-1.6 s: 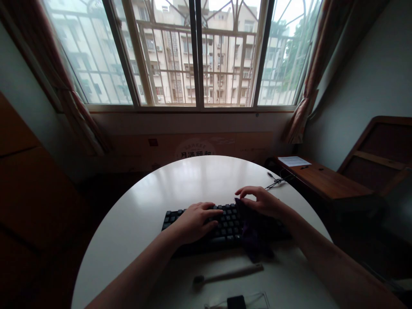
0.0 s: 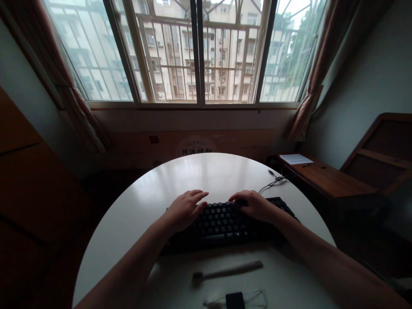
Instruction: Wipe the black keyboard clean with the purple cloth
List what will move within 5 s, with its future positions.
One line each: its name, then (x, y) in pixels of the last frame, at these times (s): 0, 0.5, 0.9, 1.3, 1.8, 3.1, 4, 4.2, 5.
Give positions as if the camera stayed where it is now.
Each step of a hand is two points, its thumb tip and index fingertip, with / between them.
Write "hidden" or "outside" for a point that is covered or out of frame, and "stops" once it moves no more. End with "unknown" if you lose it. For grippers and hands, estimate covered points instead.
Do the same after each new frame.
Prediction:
left hand: (206, 202)/(209, 195) (195, 193)/(196, 198) (197, 196)/(197, 205) stops
right hand: (239, 207)/(229, 202) (238, 209)/(227, 192) (237, 208)/(226, 192) (235, 210)/(226, 190) (234, 205)/(226, 192) (235, 209)/(234, 210) (237, 210)/(234, 209) (239, 209)/(238, 208) (241, 208)/(237, 187)

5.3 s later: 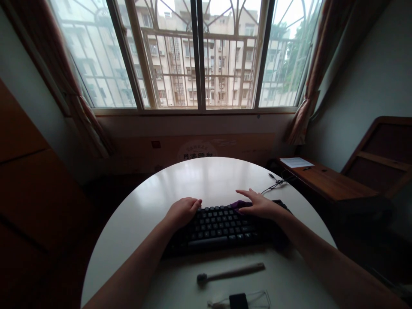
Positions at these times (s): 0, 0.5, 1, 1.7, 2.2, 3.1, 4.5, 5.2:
purple cloth: (261, 224) (267, 223) (268, 223) (270, 224) (269, 225) (264, 226) (265, 227) (260, 226)
right hand: (240, 211)/(237, 191) (254, 211)/(239, 196) (253, 210)/(242, 198) (247, 204)/(248, 203) (248, 210)/(248, 210) (247, 212)/(238, 211) (249, 211)/(239, 214) (236, 214)/(233, 212)

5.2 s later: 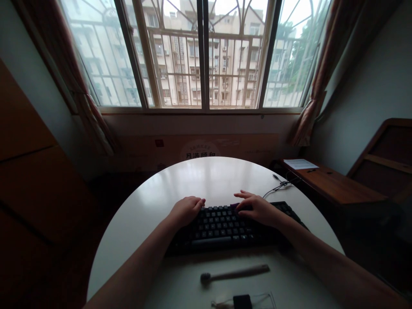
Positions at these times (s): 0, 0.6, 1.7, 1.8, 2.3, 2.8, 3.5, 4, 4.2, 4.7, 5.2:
purple cloth: (264, 227) (270, 225) (330, 232) (296, 225) (291, 227) (283, 226) (282, 225) (282, 225) (281, 225) (281, 226) (277, 225)
left hand: (204, 201)/(204, 209) (203, 201)/(204, 208) (190, 192)/(189, 201) (187, 190)/(188, 199) (171, 184)/(176, 190) (177, 186)/(180, 193) (187, 188)/(188, 198) (198, 197)/(196, 208) stops
right hand: (240, 214)/(236, 212) (247, 203)/(247, 204) (306, 205)/(296, 208) (273, 208)/(271, 207) (260, 205)/(257, 206) (259, 206)/(252, 202) (258, 208)/(248, 194) (257, 210)/(248, 190) (258, 208)/(247, 191) (257, 210)/(247, 189) (252, 207)/(244, 191)

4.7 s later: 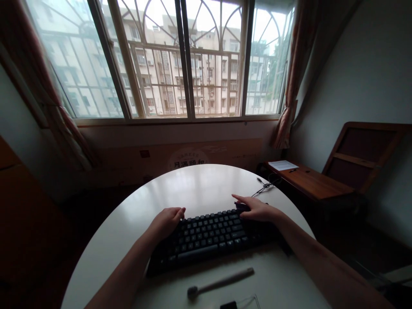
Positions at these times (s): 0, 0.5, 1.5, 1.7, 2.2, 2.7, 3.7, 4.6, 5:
purple cloth: (265, 228) (262, 228) (264, 228) (268, 227) (271, 227) (271, 226) (269, 226) (280, 222) (278, 225)
right hand: (243, 216)/(233, 195) (239, 213)/(231, 198) (239, 213)/(233, 200) (243, 213)/(235, 201) (248, 214)/(242, 200) (248, 214)/(245, 209) (248, 211)/(244, 208) (267, 192)/(269, 191) (265, 213)/(263, 211)

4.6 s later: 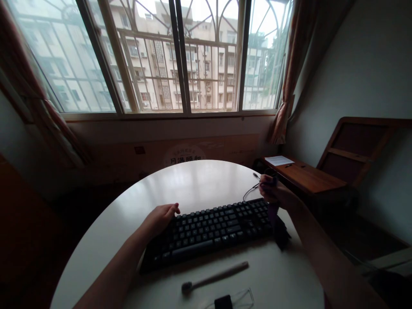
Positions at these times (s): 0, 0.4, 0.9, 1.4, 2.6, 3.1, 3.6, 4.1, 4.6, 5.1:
purple cloth: (275, 216) (273, 220) (270, 223) (266, 221) (264, 222) (267, 222) stops
right hand: (263, 188)/(265, 187) (260, 209)/(259, 207) (247, 209)/(244, 207) (243, 204)/(242, 201) (243, 210)/(241, 209) (248, 209)/(247, 207) (247, 208)/(249, 209) (249, 209)/(249, 208) (246, 206)/(250, 209) (250, 209)/(249, 205)

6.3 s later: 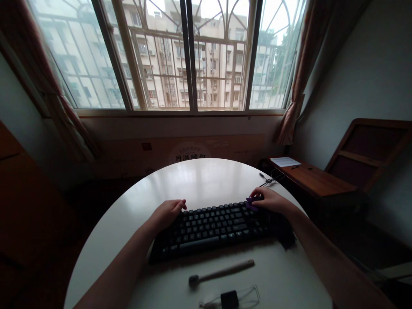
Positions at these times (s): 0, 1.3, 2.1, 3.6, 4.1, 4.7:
purple cloth: (274, 221) (268, 223) (274, 222) (273, 216) (286, 210) (306, 217)
right hand: (254, 204)/(252, 199) (245, 209)/(242, 208) (254, 207)/(253, 207) (264, 186)/(260, 187) (284, 184)/(278, 168) (272, 200)/(270, 195)

